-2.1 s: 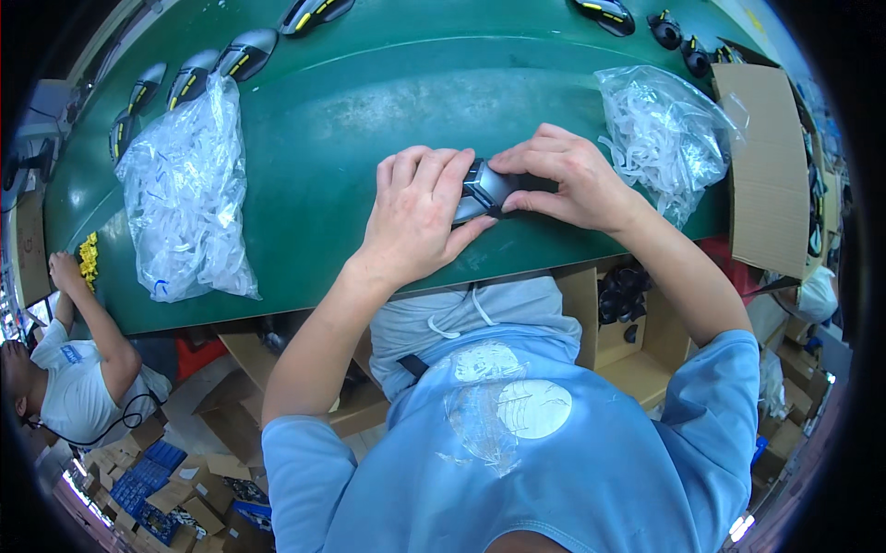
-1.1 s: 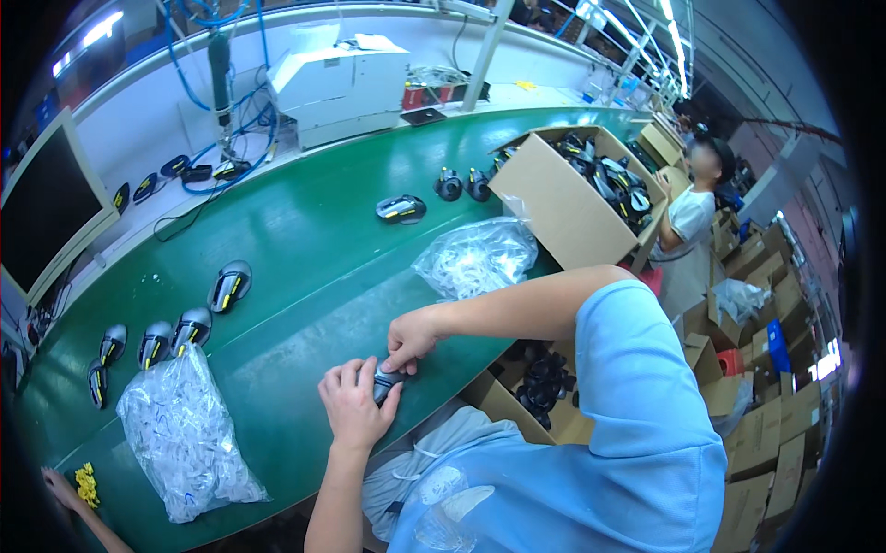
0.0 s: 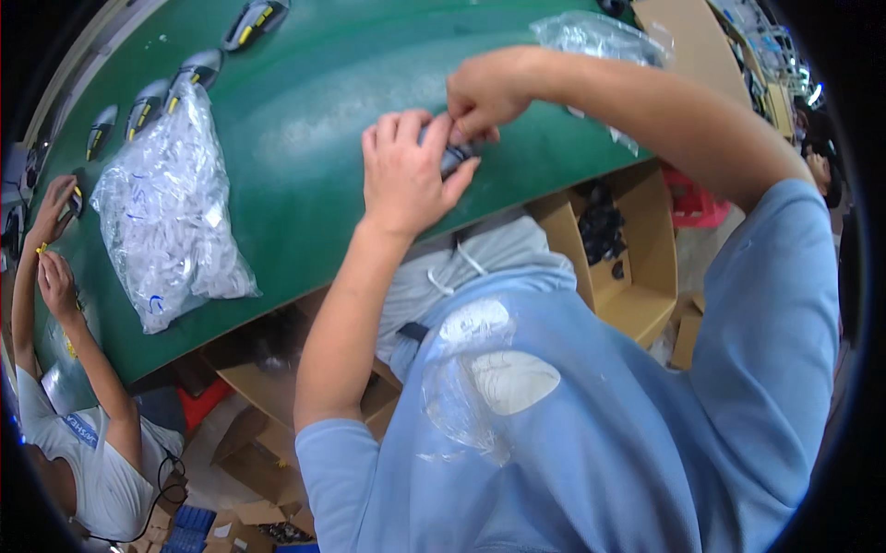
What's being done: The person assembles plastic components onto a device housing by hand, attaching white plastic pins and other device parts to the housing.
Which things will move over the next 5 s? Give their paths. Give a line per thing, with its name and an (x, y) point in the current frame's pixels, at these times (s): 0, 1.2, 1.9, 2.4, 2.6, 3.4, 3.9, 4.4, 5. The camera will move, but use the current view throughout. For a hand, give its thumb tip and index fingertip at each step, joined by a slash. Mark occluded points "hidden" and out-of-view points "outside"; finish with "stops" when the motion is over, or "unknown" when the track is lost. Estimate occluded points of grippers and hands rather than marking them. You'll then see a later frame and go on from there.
grey and black mouse housing: (446, 155) (329, 6) stops
grey and black mouse housing: hidden (437, 106) (481, 179) (447, 136) (443, 123) (443, 153) (444, 155) (441, 156) (416, 153)
curved white plastic strip: hidden hidden hidden (547, 111) (543, 112) (450, 127) (460, 135) (454, 149) hidden
left hand: (468, 161)/(451, 116) (417, 139)/(407, 90) (473, 197)/(454, 142) (455, 168)/(418, 114) (466, 182)/(401, 137) (455, 177)/(428, 106) (458, 169)/(447, 117) (455, 175)/(443, 121) (413, 162)/(410, 117)
right hand: (453, 140)/(474, 137) (461, 137)/(440, 81) (571, 122)/(571, 115) (552, 115)/(547, 99) (554, 111)/(550, 99) (471, 145)/(469, 133) (482, 139)/(477, 127) (476, 155)/(472, 142) (470, 220)/(454, 184)

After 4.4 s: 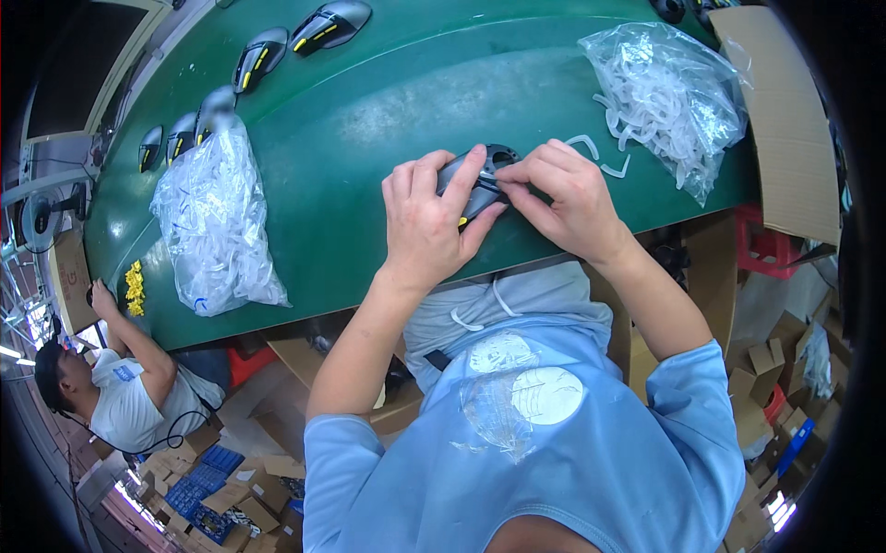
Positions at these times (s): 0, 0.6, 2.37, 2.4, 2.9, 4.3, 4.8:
grey and black mouse housing: (473, 184) (452, 178) (483, 192) (484, 192) (481, 193) (490, 221) (488, 224)
dark grey mouse cover: hidden hidden (518, 185) (519, 185) (512, 185) (510, 206) (508, 212)
left hand: (491, 204)/(476, 146) (447, 186)/(443, 138) (492, 219)/(475, 153) (493, 220)/(476, 154) (490, 219)/(475, 155) (514, 227)/(498, 179) (514, 222)/(494, 176)
right hand: (510, 187)/(506, 174) (499, 256)/(483, 218) (528, 204)/(519, 159) (524, 206)/(512, 158) (511, 220)/(498, 158) (511, 205)/(549, 203) (499, 204)/(521, 182)

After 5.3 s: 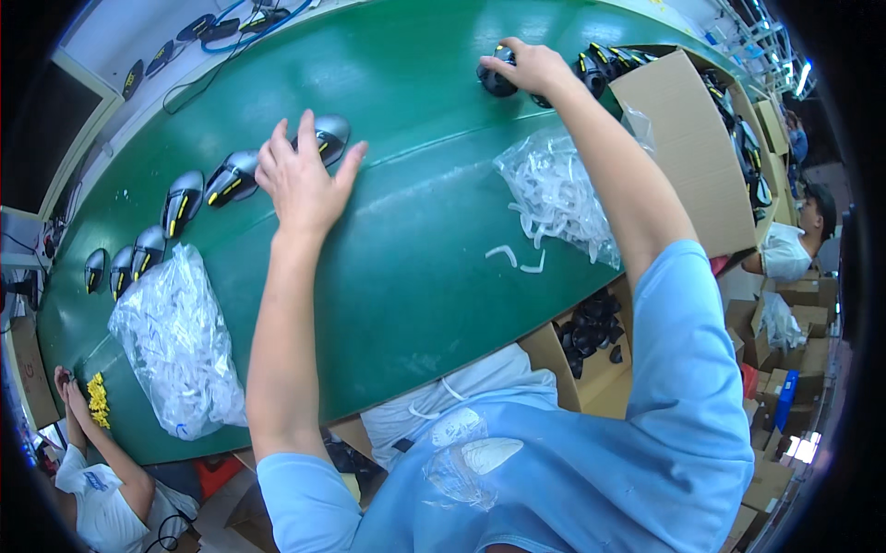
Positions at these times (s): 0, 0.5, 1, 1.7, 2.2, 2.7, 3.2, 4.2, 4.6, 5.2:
grey and black mouse housing: (498, 72) (393, 192) (383, 271) (419, 302) (428, 298) (416, 297) (416, 303) (416, 292) (418, 291) (425, 325)
dark grey mouse cover: hidden hidden hidden hidden hidden hidden hidden (446, 281) (447, 279) (442, 314)
curved white plastic strip: (503, 252) (503, 251) (504, 250) (436, 291) (436, 299) hidden hidden hidden hidden hidden
left hand: (357, 149)/(315, 116) (415, 255)/(373, 188) (405, 293)/(369, 243) (431, 312)/(401, 266) (429, 308)/(421, 264) (396, 307)/(384, 264) (394, 321)/(386, 274) (424, 308)/(411, 257) (428, 306)/(412, 255) (443, 334)/(424, 289)
right hand: (486, 63)/(495, 45) (393, 214)/(373, 145) (510, 250)/(504, 234) (449, 299)/(444, 288) (453, 326)/(436, 294) (553, 313)/(554, 309) (570, 301)/(578, 290) (452, 301)/(435, 259) (455, 298)/(438, 258) (458, 324)/(438, 293)

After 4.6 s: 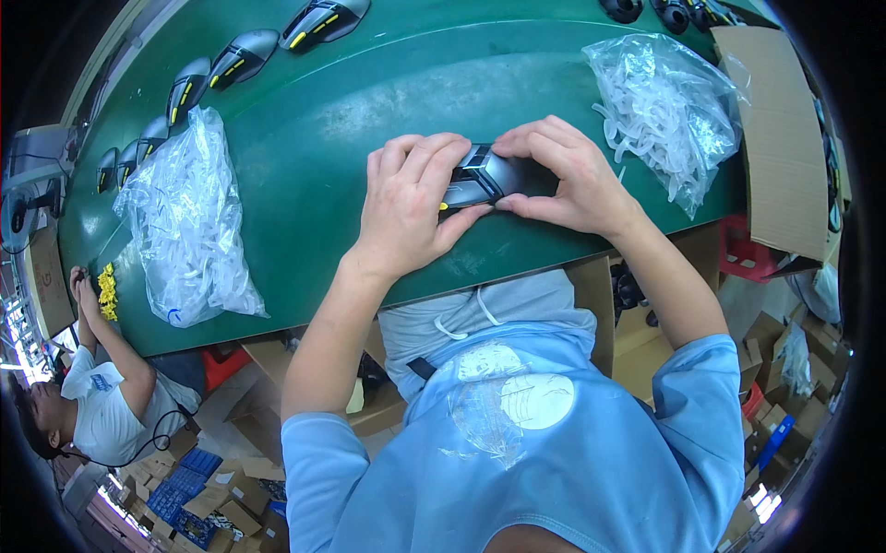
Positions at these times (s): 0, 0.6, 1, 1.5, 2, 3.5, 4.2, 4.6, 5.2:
grey and black mouse housing: (468, 180) (469, 222) (481, 237) (479, 240) (468, 232) (358, 8) stops
dark grey mouse cover: (505, 173) (492, 215) (495, 231) (497, 236) (485, 223) outside stops
curved white plastic strip: (620, 173) (620, 173) (620, 173) hidden hidden (610, 193) (487, 262) (476, 212) (511, 331)
left hand: (475, 205)/(466, 140) (487, 241)/(474, 181) (500, 250)/(487, 191) (504, 240)/(490, 187) (489, 246)/(474, 187) (445, 205)/(422, 120) (467, 246)/(464, 258) (462, 210)/(464, 224) (518, 319)/(495, 357)
right hand: (508, 200)/(497, 149) (507, 232)/(491, 190) (515, 236)/(504, 200) (491, 219)/(531, 214) (512, 210)/(525, 194) (620, 198)/(615, 183) (481, 258)/(481, 246) (484, 222)/(465, 177) (523, 323)/(511, 297)

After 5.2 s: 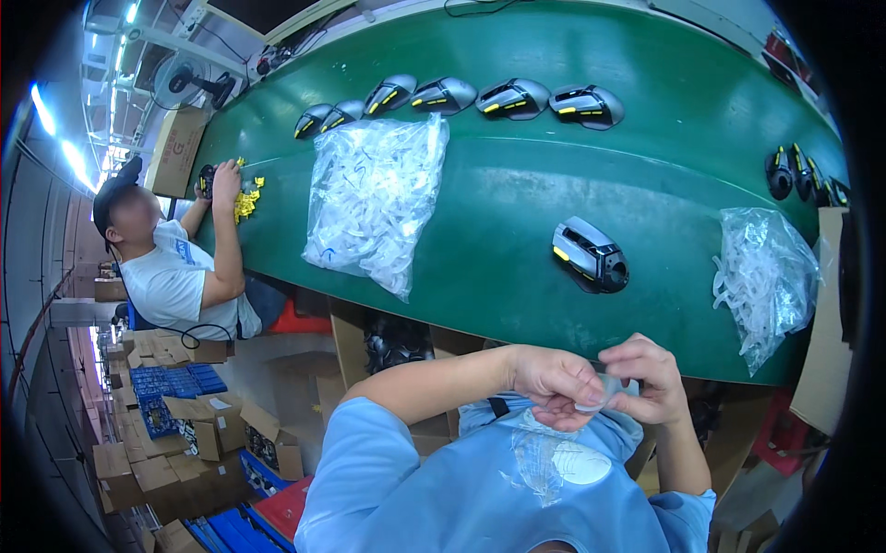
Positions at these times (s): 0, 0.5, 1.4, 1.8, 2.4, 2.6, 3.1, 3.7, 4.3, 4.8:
grey and black mouse housing: (590, 254) (590, 254) (587, 262) (572, 253) (591, 277) (597, 277) (601, 284) (600, 284) (602, 287) (607, 298)
dark grey mouse cover: hidden hidden hidden hidden (731, 413) (716, 373) (629, 289) (623, 288) (624, 289) (621, 297)
curved white plastic strip: (604, 391) (636, 281) hidden hidden hidden hidden hidden hidden hidden hidden
left hand: (602, 394)/(568, 419) (596, 284)/(608, 232) (586, 278)/(601, 231) (573, 265)/(587, 219) (588, 294)/(603, 241) (594, 296)/(606, 241) (600, 309)/(611, 256) (599, 308)/(612, 251) (604, 314)/(615, 251) (607, 316)/(617, 266)
right hand: (602, 401)/(604, 376) (642, 303)/(646, 289) (581, 305)/(592, 260) (677, 372)/(683, 371) (723, 417)/(735, 417) (708, 386)/(737, 359) (630, 300)/(629, 268) (624, 310)/(620, 266) (624, 311)/(626, 269) (624, 316)/(624, 276)

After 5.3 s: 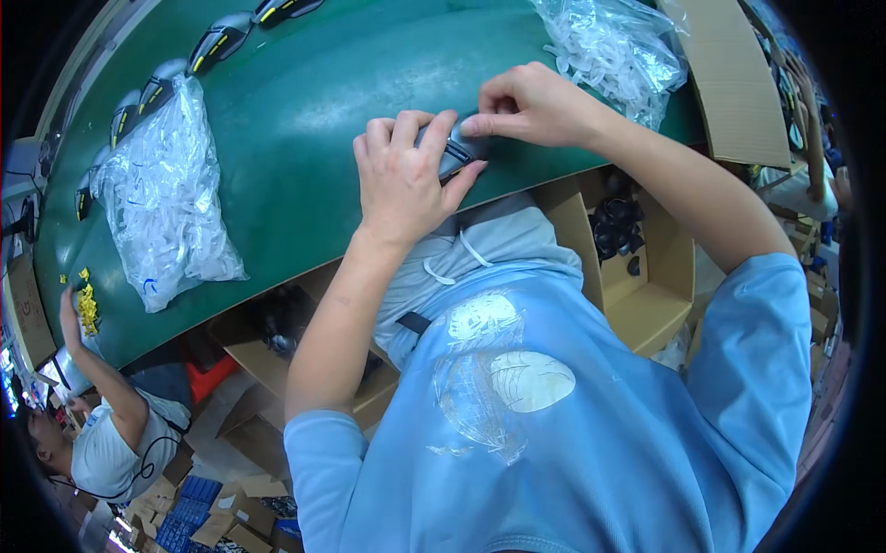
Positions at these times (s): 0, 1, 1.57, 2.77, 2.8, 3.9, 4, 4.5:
grey and black mouse housing: (447, 148) outside outside outside outside hidden hidden hidden
grey and black mouse housing: hidden outside (443, 106) (439, 110) stops
dark grey mouse cover: (469, 140) outside outside outside outside hidden hidden hidden
left hand: (473, 162)/(453, 114) outside (457, 150)/(452, 65) (444, 142)/(458, 100) (445, 143)/(458, 100) (421, 131)/(437, 91) (407, 131)/(419, 92) (407, 134)/(418, 91)
right hand: (473, 135)/(491, 119) outside (539, 101)/(533, 85) (477, 106)/(461, 79) (477, 111)/(461, 81) (462, 105)/(450, 80) (531, 108)/(524, 82) (557, 214)/(560, 215)

